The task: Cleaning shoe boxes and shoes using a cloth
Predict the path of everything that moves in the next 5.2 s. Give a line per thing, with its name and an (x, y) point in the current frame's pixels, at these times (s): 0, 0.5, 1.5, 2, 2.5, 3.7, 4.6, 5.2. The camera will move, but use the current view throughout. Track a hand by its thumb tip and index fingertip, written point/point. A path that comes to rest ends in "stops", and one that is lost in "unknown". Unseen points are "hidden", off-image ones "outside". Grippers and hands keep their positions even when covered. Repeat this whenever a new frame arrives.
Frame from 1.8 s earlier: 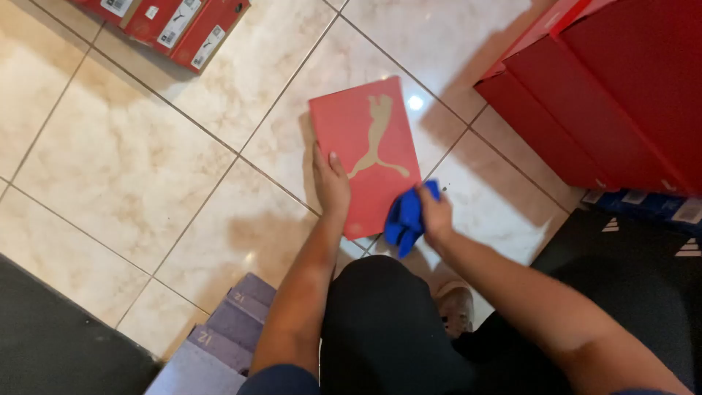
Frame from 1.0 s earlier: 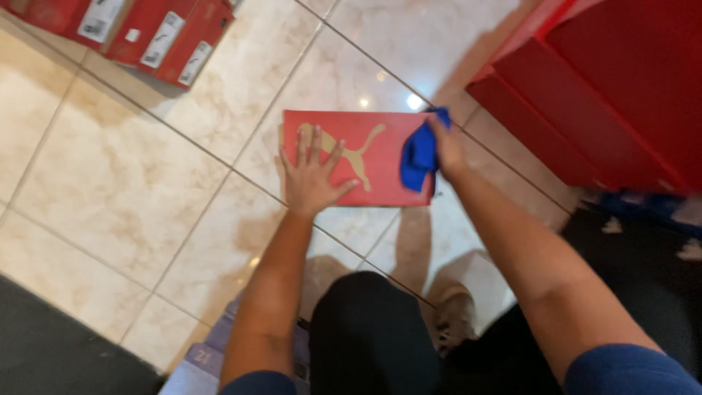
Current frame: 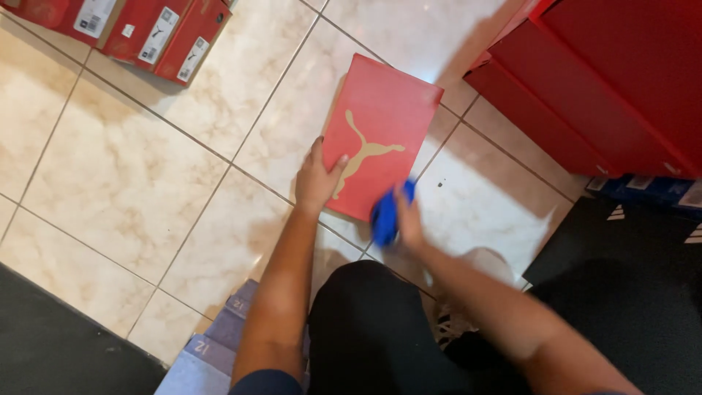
red shoe box with gold Puma logo: (378, 137) (378, 145) (347, 156) (344, 152) (344, 152) (388, 116) (349, 111) (398, 274)
blue cloth: (389, 215) (407, 160) (301, 120) (304, 123) (308, 116) (442, 211) (428, 197) outside
left hand: (347, 159)/(321, 138) (351, 167)/(324, 150) (261, 135)/(245, 119) (258, 131)/(245, 117) (260, 135)/(246, 123) (339, 116)/(306, 89) (287, 126)/(273, 123) (204, 286)/(188, 235)
right hand: (389, 185)/(395, 186) (423, 126)/(423, 129) (272, 137)/(277, 91) (270, 152)/(272, 104) (273, 144)/(279, 97) (420, 183)/(427, 173) (409, 158)/(421, 142) outside/(517, 308)

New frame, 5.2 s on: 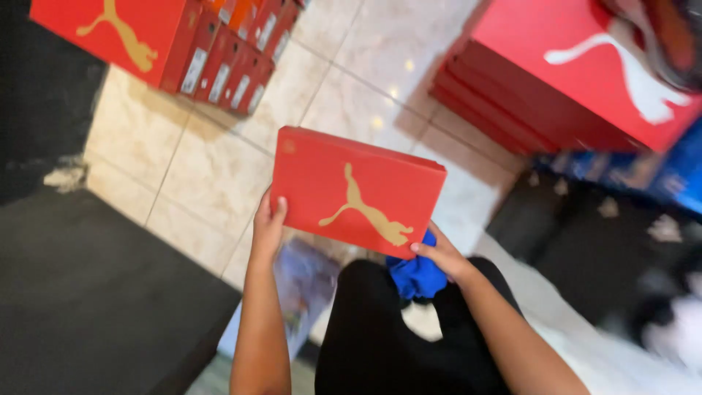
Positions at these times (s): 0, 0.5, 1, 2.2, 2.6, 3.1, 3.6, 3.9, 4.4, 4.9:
red shoe box with gold Puma logo: (356, 194) outside (18, 362) outside outside outside outside outside outside hidden
blue cloth: (417, 272) outside (445, 356) (76, 67) (72, 53) (85, 46) (98, 53) (90, 69) (59, 116) (269, 230)
left hand: (287, 197)/(278, 183) outside/(274, 339) (15, 321)/(38, 264) outside outside outside outside outside (55, 52)/(110, 51) (273, 181)/(330, 168)
right hand: (405, 246)/(419, 213) outside/(579, 377) (399, 313)/(386, 265) (54, 22)/(112, 22) (59, 4)/(130, 6) outside outside/(145, 10) (87, 26)/(149, 33) (90, 129)/(134, 90) (357, 260)/(380, 175)

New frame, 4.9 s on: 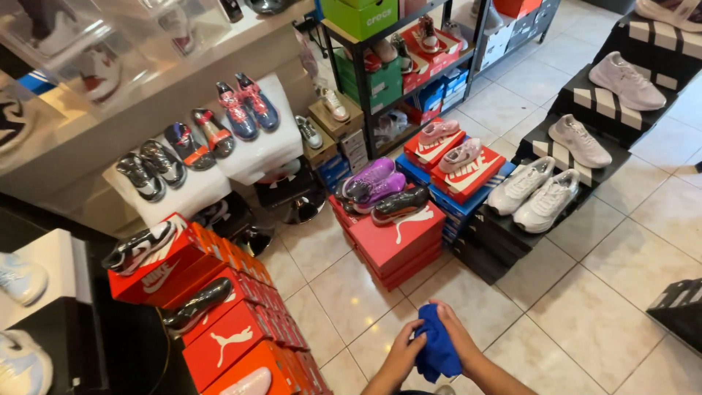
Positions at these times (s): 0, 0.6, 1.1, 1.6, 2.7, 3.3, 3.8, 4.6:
blue cloth: (437, 342) (412, 240) (408, 200) (411, 190) (398, 175) (404, 140) (423, 71) (436, 65)
pair of purple sneakers: (372, 182) (372, 182) (372, 182) (380, 178) (367, 173) (380, 174) (403, 146) (410, 124)
left hand: (423, 338)/(424, 324) (405, 234)/(411, 231) (398, 196)/(400, 198) (367, 181)/(357, 167) (357, 169)/(349, 168) (349, 168)/(361, 168) (395, 149)/(401, 142) (400, 128)/(401, 118)
right hand: (442, 309)/(429, 302) (421, 223)/(425, 226) (413, 178)/(420, 193) (411, 171)/(419, 186) (412, 164)/(415, 168) (395, 143)/(416, 130) (395, 110)/(405, 72) (429, 72)/(443, 57)

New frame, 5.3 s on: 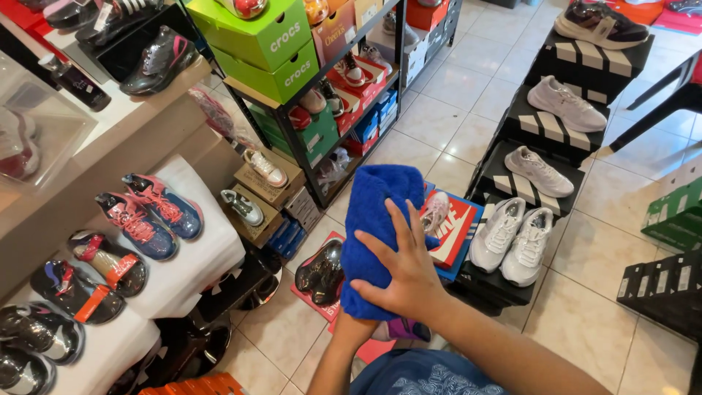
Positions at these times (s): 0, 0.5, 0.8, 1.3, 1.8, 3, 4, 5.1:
blue cloth: (380, 230) (383, 247) (417, 215) (414, 219) (421, 200) (409, 234) (461, 272) (486, 289)
pair of purple sneakers: (400, 326) (395, 294) (391, 276) (382, 264) (388, 266) (374, 218) (365, 230) (418, 234)
left hand: (390, 305)/(382, 275) (388, 297)/(379, 267) (387, 296)/(379, 270) (380, 295)/(372, 268) (385, 297)/(381, 273) (380, 267)/(364, 225) (334, 279)/(340, 239) (386, 270)/(378, 217)
right hand: (354, 282)/(358, 234) (363, 308)/(362, 259) (415, 227)/(420, 203) (405, 231)/(413, 201) (404, 232)/(405, 185) (381, 282)/(388, 220) (483, 270)/(442, 244) (449, 369)/(442, 316)

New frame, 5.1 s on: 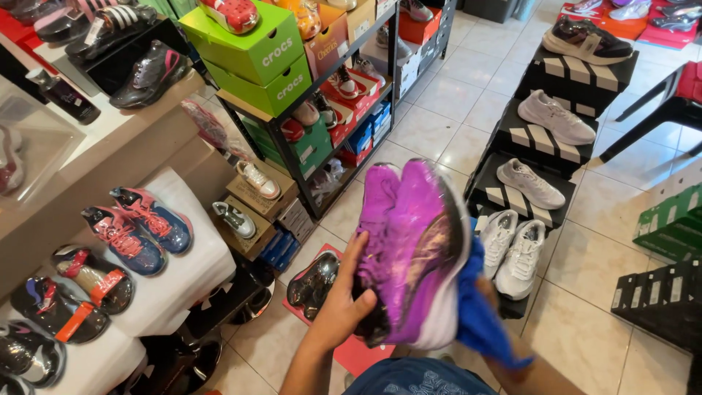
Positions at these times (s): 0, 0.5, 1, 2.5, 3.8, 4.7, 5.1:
blue cloth: (480, 307) (429, 244) (422, 239) (437, 316) outside outside outside
pair of purple sneakers: (410, 252) (386, 281) (385, 289) (385, 266) outside outside outside
left hand: (377, 295)/(369, 236) (365, 312)/(384, 268) (372, 328)/(385, 286) (362, 301)/(339, 257) outside outside outside
right hand: (444, 391)/(436, 336) (419, 266)/(423, 212) (414, 228)/(416, 193) (435, 281)/(414, 254) outside outside outside

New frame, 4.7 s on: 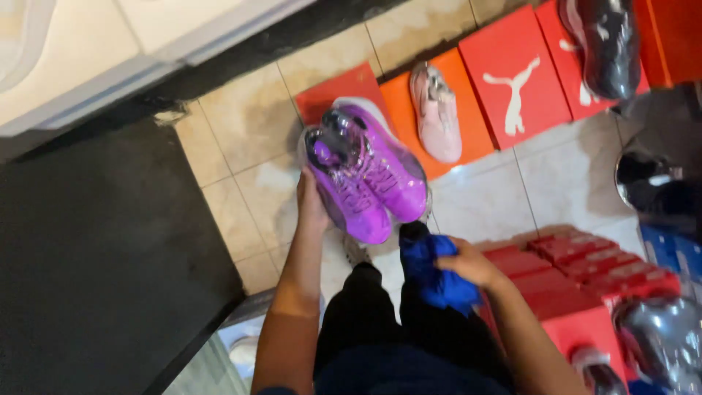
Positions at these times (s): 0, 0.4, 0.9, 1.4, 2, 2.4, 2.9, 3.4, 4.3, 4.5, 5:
blue cloth: (441, 272) (420, 207) (408, 211) (414, 237) (411, 336) outside outside outside (484, 224) (484, 214) (514, 180)
pair of purple sneakers: (365, 170) (361, 144) (355, 142) (354, 134) stops
left hand: (306, 165)/(319, 157) (317, 130)/(317, 122) (315, 132)/(306, 125) (332, 215)/(323, 205) (404, 324)/(407, 291) (495, 390)/(492, 345) outside outside/(633, 387) (435, 161)/(437, 162) (431, 162)/(434, 163) (444, 161)/(443, 172)
right hand: (431, 265)/(428, 244) (413, 214)/(408, 189) (402, 220)/(398, 196) (413, 238)/(416, 215) (404, 344)/(426, 303) outside/(517, 369) outside outside (495, 197)/(483, 193) (492, 187)/(480, 185) (528, 156)/(538, 144)

